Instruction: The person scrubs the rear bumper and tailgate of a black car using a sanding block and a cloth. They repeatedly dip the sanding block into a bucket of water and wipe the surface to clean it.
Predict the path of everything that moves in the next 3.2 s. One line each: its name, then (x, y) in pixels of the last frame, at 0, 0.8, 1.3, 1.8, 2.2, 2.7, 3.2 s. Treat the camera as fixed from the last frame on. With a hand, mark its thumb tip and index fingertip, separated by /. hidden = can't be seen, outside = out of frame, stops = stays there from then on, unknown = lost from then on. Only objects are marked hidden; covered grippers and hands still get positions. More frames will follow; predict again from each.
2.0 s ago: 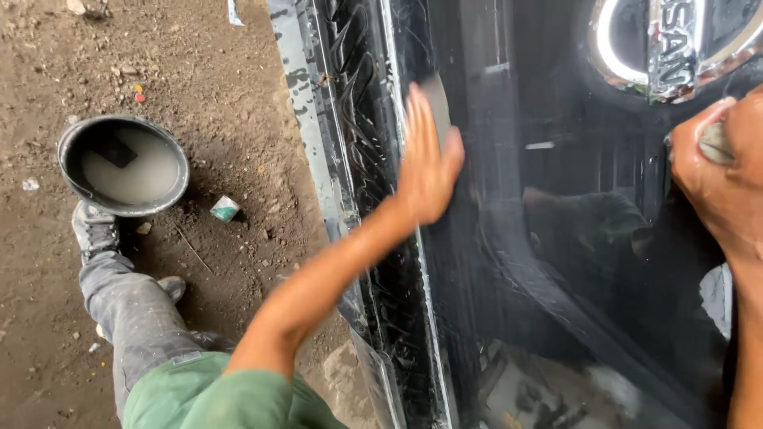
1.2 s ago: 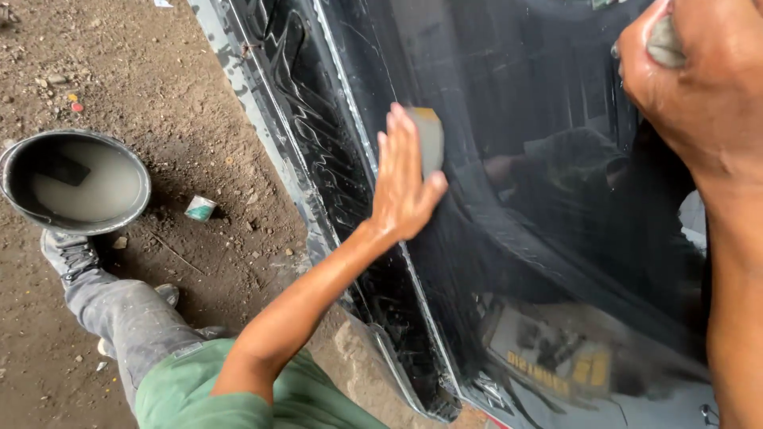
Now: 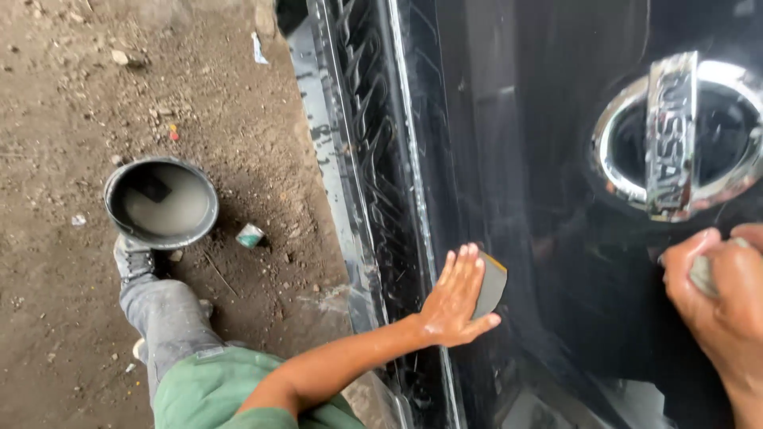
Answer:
gray sanding pad: (488, 284) (451, 73) (442, 126) (450, 150) (463, 201) (501, 195) (519, 192)
crumpled off-white cloth: hidden (702, 320) (711, 330) (729, 324) outside outside outside
left hand: (497, 304)/(475, 241) (466, 114)/(434, 65) (463, 150)/(431, 108) (471, 178)/(439, 142) (480, 224)/(451, 187) (513, 222)/(481, 179) (540, 235)/(505, 195)

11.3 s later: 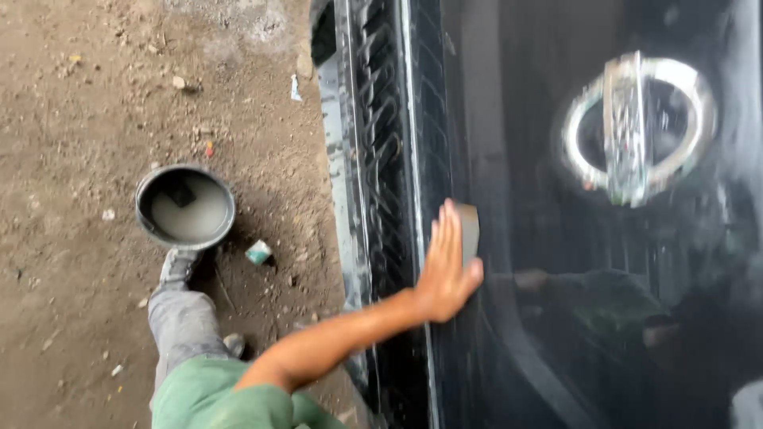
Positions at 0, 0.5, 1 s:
gray sanding pad: (465, 234) (431, 224) (441, 264)
left hand: (479, 265)/(450, 214) (446, 251)/(419, 206) (438, 290)/(425, 248)

